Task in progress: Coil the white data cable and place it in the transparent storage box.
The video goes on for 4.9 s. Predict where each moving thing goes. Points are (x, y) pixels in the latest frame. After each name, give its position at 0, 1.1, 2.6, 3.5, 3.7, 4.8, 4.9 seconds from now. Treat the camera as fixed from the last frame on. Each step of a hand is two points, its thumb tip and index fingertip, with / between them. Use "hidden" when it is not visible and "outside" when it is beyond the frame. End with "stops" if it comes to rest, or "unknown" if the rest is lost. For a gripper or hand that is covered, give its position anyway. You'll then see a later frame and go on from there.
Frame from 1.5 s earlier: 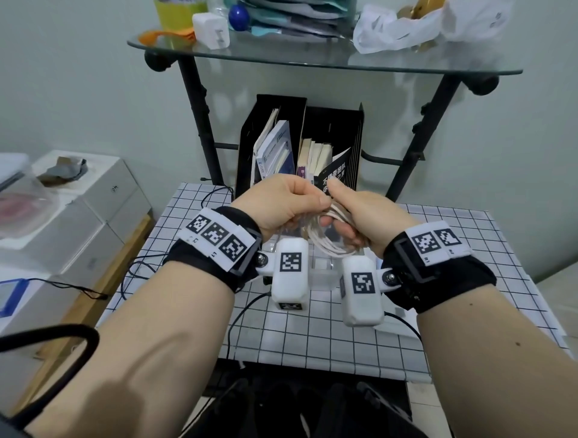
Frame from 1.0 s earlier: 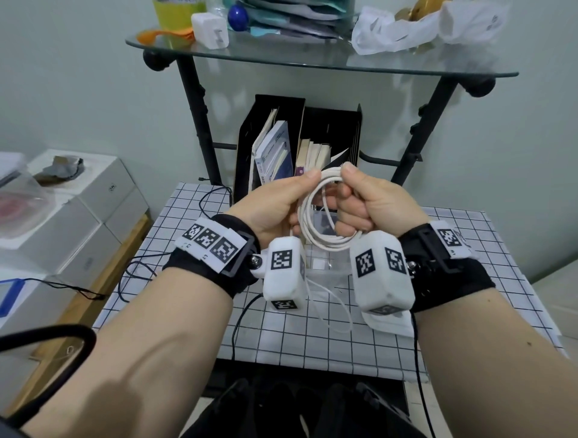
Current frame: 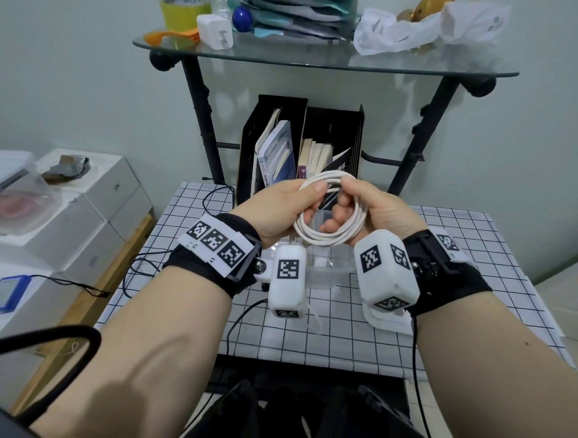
white data cable: (329, 209) (367, 184) (358, 188) (348, 188) (367, 183) (387, 185) (382, 189)
left hand: (324, 184)/(320, 208) (304, 190)/(323, 215) (313, 219)/(316, 224) (325, 222)/(330, 211) (322, 215)/(322, 216) (321, 226)/(312, 219) (305, 217)/(306, 201)
right hand: (339, 177)/(343, 203) (389, 157)/(391, 182) (378, 173)/(365, 180) (345, 188)/(347, 200) (363, 184)/(367, 195) (380, 183)/(383, 193) (377, 188)/(380, 197)

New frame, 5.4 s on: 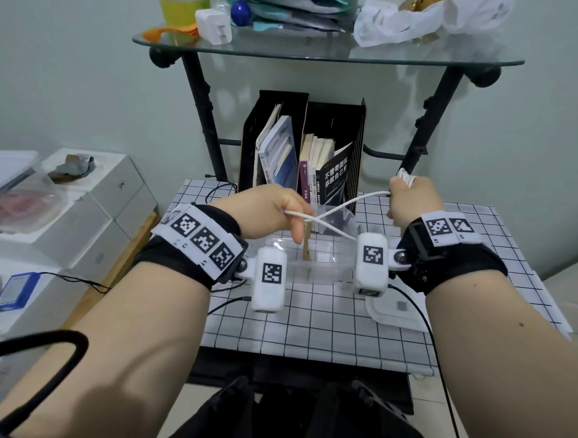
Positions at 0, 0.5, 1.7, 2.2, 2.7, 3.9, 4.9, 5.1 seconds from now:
white data cable: (402, 181) (364, 204) (335, 201) (338, 203) (342, 178) (335, 213) (338, 192) (337, 191)
left hand: (298, 229)/(306, 241) (270, 214)/(291, 185) (324, 167)/(339, 190) (330, 186)/(321, 205) (328, 177)/(328, 191) (332, 195)/(323, 198) (326, 183)/(328, 193) (323, 178)/(330, 187)
right hand: (395, 178)/(392, 191) (341, 200)/(360, 212) (349, 168)/(357, 194) (343, 177)/(339, 199) (346, 168)/(339, 177) (329, 207)/(329, 209) (353, 168)/(347, 190) (357, 161)/(344, 183)

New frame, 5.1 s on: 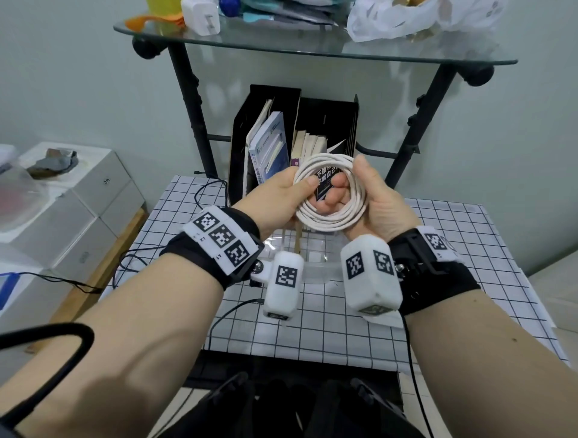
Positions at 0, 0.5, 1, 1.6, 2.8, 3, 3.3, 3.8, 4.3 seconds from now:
white data cable: (330, 191) (357, 166) (356, 179) (343, 180) (328, 191) (329, 229) (327, 221) (326, 216) (320, 213)
left hand: (315, 178)/(322, 186) (310, 190)/(324, 199) (320, 202)/(323, 188) (311, 207)/(312, 197) (314, 184)/(313, 200) (332, 212)/(327, 224) (329, 217)/(327, 219) (318, 206)/(322, 206) (315, 199)/(316, 201)
right hand: (350, 160)/(336, 183) (397, 142)/(381, 167) (375, 157)/(358, 178) (367, 157)/(357, 183) (336, 192)/(325, 187) (320, 204)/(319, 208) (330, 188)/(329, 206) (338, 186)/(334, 206) (324, 185)/(310, 223)

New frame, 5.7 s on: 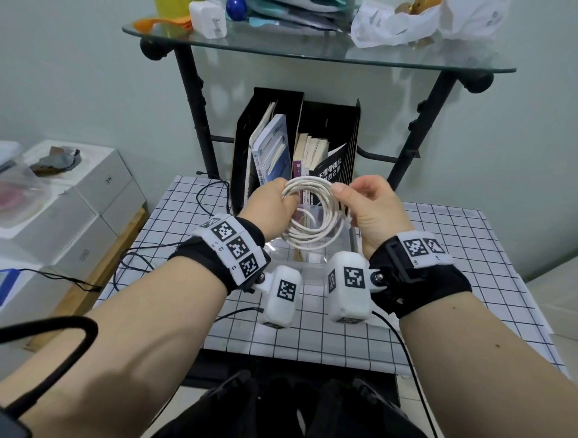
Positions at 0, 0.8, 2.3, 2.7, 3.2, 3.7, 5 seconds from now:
white data cable: (312, 212) (314, 206) (321, 202) (323, 208) (312, 211) (266, 210) (282, 241)
left hand: (297, 193)/(297, 197) (298, 190)/(294, 198) (310, 190)/(310, 193) (312, 206)/(307, 202) (293, 215)/(303, 212) (260, 212)/(257, 214) (272, 234)/(264, 231)
right hand: (332, 189)/(344, 189) (312, 208)/(320, 221) (320, 203)/(313, 212) (330, 202)/(336, 213) (325, 215)/(326, 217) (299, 212)/(294, 217) (308, 218)/(292, 238)

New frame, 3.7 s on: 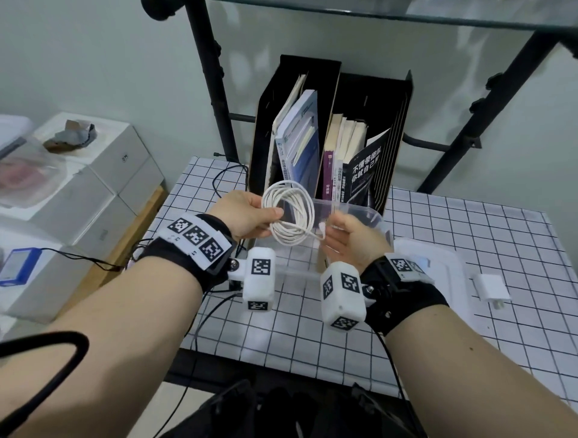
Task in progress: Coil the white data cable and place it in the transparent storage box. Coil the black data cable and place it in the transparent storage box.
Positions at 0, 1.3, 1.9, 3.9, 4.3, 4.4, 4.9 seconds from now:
white data cable: (289, 212) (306, 243) (304, 247) hidden hidden hidden (299, 246)
black data cable: (141, 248) (141, 248) (141, 248) (200, 258) (197, 260) (196, 260) (193, 262)
left hand: (282, 214)/(278, 215) (294, 235)/(285, 229) (290, 225)/(287, 223) (159, 276)/(169, 275) unknown
right hand: (328, 216)/(322, 221) (339, 222)/(317, 244) (340, 222)/(319, 242) (274, 217)/(251, 237) (254, 217)/(232, 237) (247, 217)/(225, 234) (234, 214)/(214, 232)

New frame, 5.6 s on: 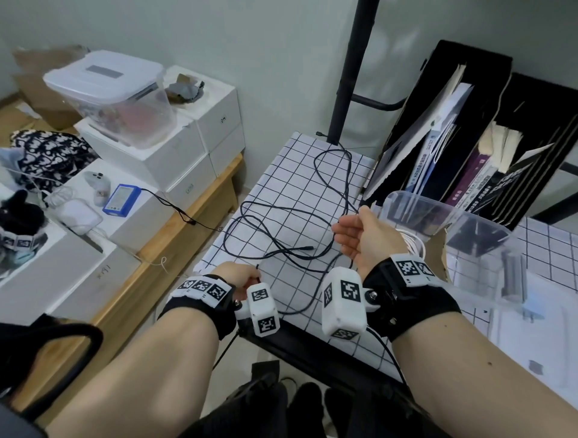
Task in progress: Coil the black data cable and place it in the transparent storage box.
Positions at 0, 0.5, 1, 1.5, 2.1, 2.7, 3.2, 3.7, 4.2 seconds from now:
black data cable: (284, 238) (284, 247) (355, 252) (541, 201) outside (552, 294) (526, 300) (507, 274) (551, 226)
left hand: (255, 275)/(252, 279) (251, 273)/(244, 272) (344, 223)/(364, 225) (486, 233)/(501, 238) (521, 295)/(518, 301) (535, 305)/(539, 310) (564, 267)/(555, 255) (550, 235)/(538, 259) (484, 226)/(455, 252)
right hand: (362, 210)/(338, 224) (352, 223)/(332, 238) (385, 222)/(378, 211) outside outside (561, 265)/(558, 232) (556, 264)/(542, 283) (556, 256)/(549, 276) outside

